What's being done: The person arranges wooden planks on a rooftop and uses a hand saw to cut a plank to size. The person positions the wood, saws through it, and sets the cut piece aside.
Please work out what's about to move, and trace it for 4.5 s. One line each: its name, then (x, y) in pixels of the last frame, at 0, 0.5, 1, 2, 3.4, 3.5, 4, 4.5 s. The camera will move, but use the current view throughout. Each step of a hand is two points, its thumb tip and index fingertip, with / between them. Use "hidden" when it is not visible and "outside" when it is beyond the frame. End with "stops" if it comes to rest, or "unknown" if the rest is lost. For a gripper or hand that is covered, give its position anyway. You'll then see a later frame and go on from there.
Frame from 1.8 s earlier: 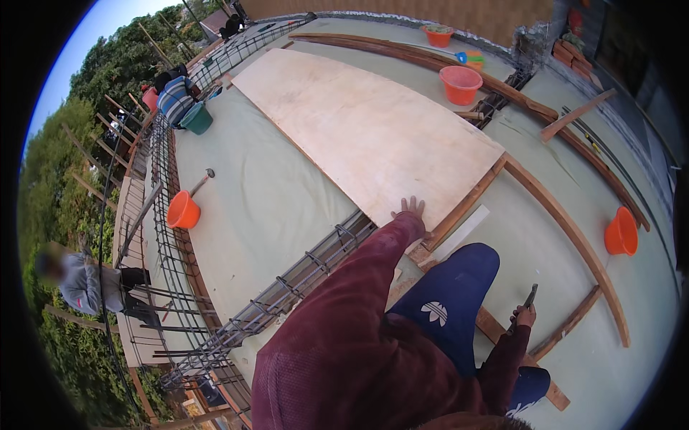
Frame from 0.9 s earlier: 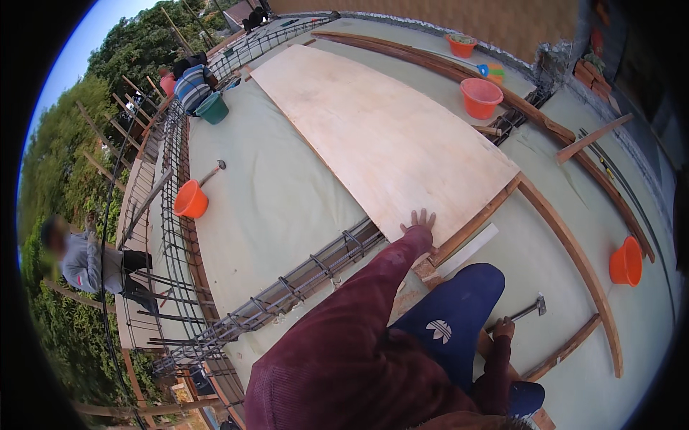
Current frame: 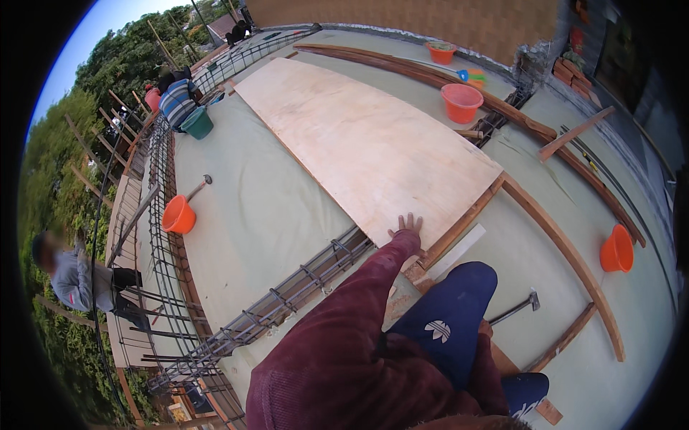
right hand: (468, 318)/(474, 321) (470, 397)/(467, 397) (452, 412)/(445, 409) (459, 415)/(453, 405) outside/(446, 422) (463, 428)/(439, 422) (454, 428)/(432, 417) (450, 420)/(435, 408)

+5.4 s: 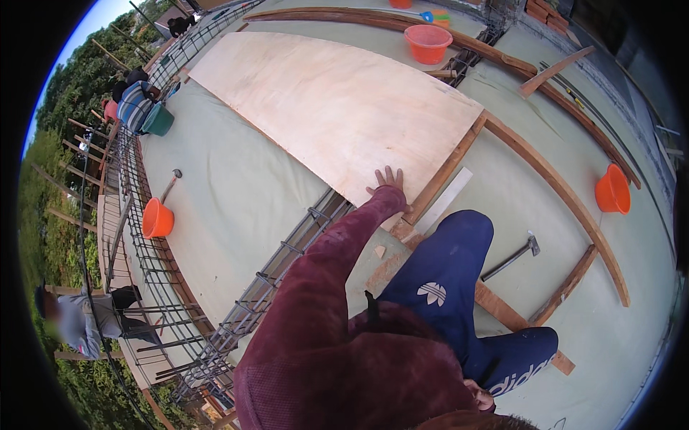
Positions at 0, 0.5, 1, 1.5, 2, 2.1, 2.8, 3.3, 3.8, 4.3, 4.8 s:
short wooden plank: (567, 285) (567, 285) (567, 285) (567, 285) (568, 281) (571, 283) (576, 320) (574, 321) (579, 314) stops
right hand: (484, 388)/(464, 381) (463, 390)/(440, 380) outside/(508, 424) (531, 364)/(531, 361) (548, 294)/(563, 278) (553, 301)/(566, 281) (559, 344)/(575, 321) (573, 330)/(585, 315) (576, 367)/(582, 343) (559, 380)/(565, 362) outside

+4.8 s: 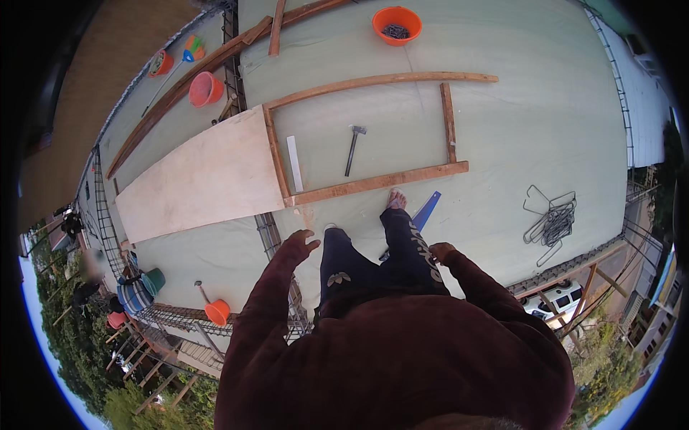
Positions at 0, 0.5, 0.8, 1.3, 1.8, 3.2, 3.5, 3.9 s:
long wooden plank: (280, 11) (280, 11) (280, 11) (280, 11) (280, 11) outside outside outside
left hand: (319, 243)/(311, 233) (319, 234)/(312, 230) (349, 194)/(343, 192) (297, 81)/(297, 87) (321, 93)/(335, 107) (290, 45)/(284, 48) (262, 4)/(264, 6) outside
right hand: (429, 256)/(426, 250) (468, 205)/(468, 200) (453, 165)/(448, 158) (383, 42)/(383, 43) (352, 22)/(351, 24) (355, 27)/(354, 30) (338, 22)/(342, 24) outside

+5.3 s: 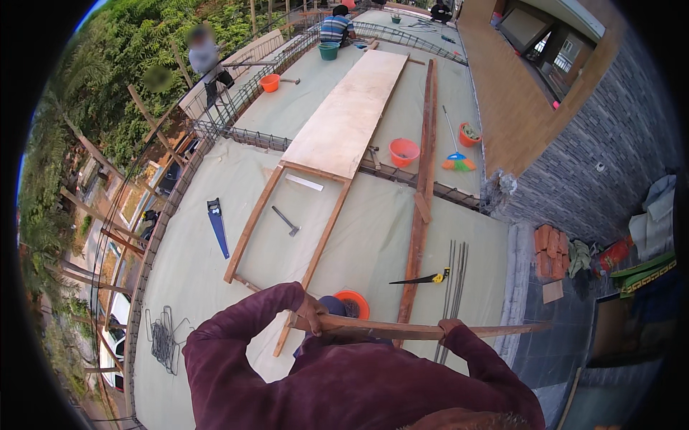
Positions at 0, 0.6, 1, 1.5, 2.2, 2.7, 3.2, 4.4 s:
long wooden plank: (433, 332) (351, 392) (360, 395) (361, 412) (345, 421) (368, 402) (385, 393) (372, 387)
left hand: (314, 338)/(320, 330) (200, 371)/(217, 359) (237, 403)/(236, 358) outside/(270, 416) outside/(238, 410) (257, 393)/(254, 383) (252, 410)/(229, 396) outside
right hand: (441, 341)/(442, 330) (359, 391)/(361, 383) (364, 407)/(364, 397) (404, 417)/(391, 396) (428, 418)/(431, 407) outside/(386, 421) (375, 429)/(372, 417) (350, 421)/(358, 412)

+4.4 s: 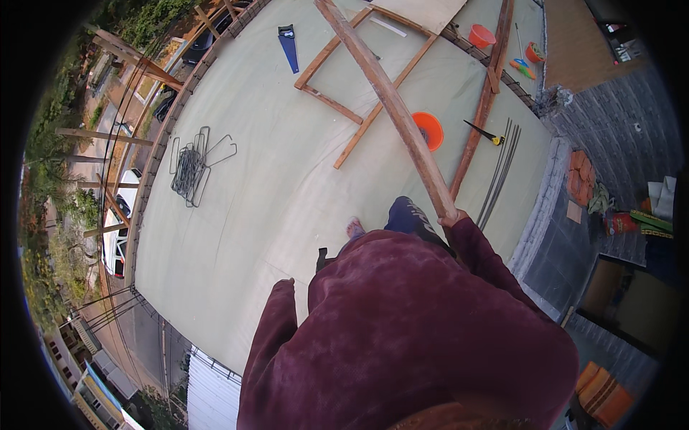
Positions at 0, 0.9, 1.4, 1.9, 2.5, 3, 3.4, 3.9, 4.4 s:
short wooden plank: (332, 103) (332, 103) (332, 103) (332, 103) (332, 104) (327, 113) (265, 106) (245, 120) (265, 119)
long wooden plank: (444, 204) (357, 179) (307, 186) (312, 187) (335, 179) stops
left hand: (296, 278)/(291, 284) (286, 212)/(290, 206) (246, 188)/(241, 193) (317, 126)/(321, 118) (339, 111)/(343, 108) (327, 116)/(331, 109) (262, 100)/(259, 91) (233, 146)/(225, 142) (293, 84)/(282, 70)
right hand: (439, 222)/(443, 215) (351, 185)/(356, 182) (300, 188)/(305, 187) (308, 190)/(312, 188) (336, 189)/(342, 188) (334, 191)/(342, 184) (334, 193)/(338, 187) (341, 197)/(347, 185) (353, 204)/(359, 197)

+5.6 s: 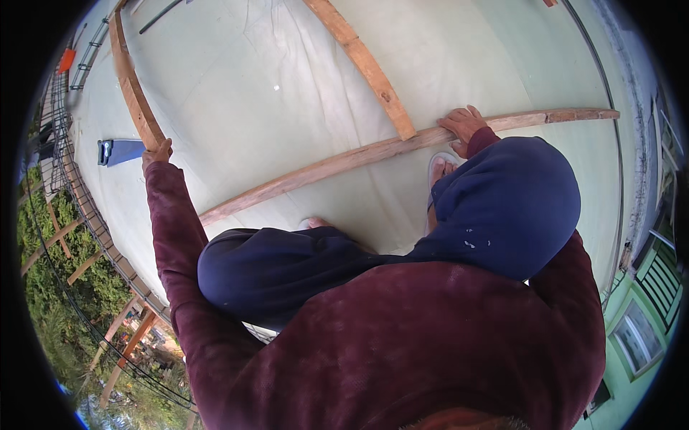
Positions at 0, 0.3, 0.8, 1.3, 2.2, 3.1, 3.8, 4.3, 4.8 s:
long wooden plank: (415, 141) (409, 138) (409, 138) (409, 138) (394, 146) (388, 145) stops
plywood panel with wooden frame: (199, 11) hidden hidden hidden (211, 36) hidden hidden hidden (242, 76)
left hand: (168, 142)/(161, 151) (180, 134)/(167, 142) (176, 143)/(163, 149) (179, 164)/(165, 171) (185, 195)/(178, 212) (179, 142)/(163, 154) (183, 143)/(169, 159) (181, 150)/(174, 161) (196, 180)/(189, 190)
right hand: (449, 142)/(436, 115) (376, 94)/(391, 59) (373, 100)/(376, 57) (389, 132)/(388, 88) (481, 135)/(479, 116) (392, 107)/(393, 87) (383, 113)/(385, 75) (397, 118)/(392, 72) (423, 149)/(424, 104)

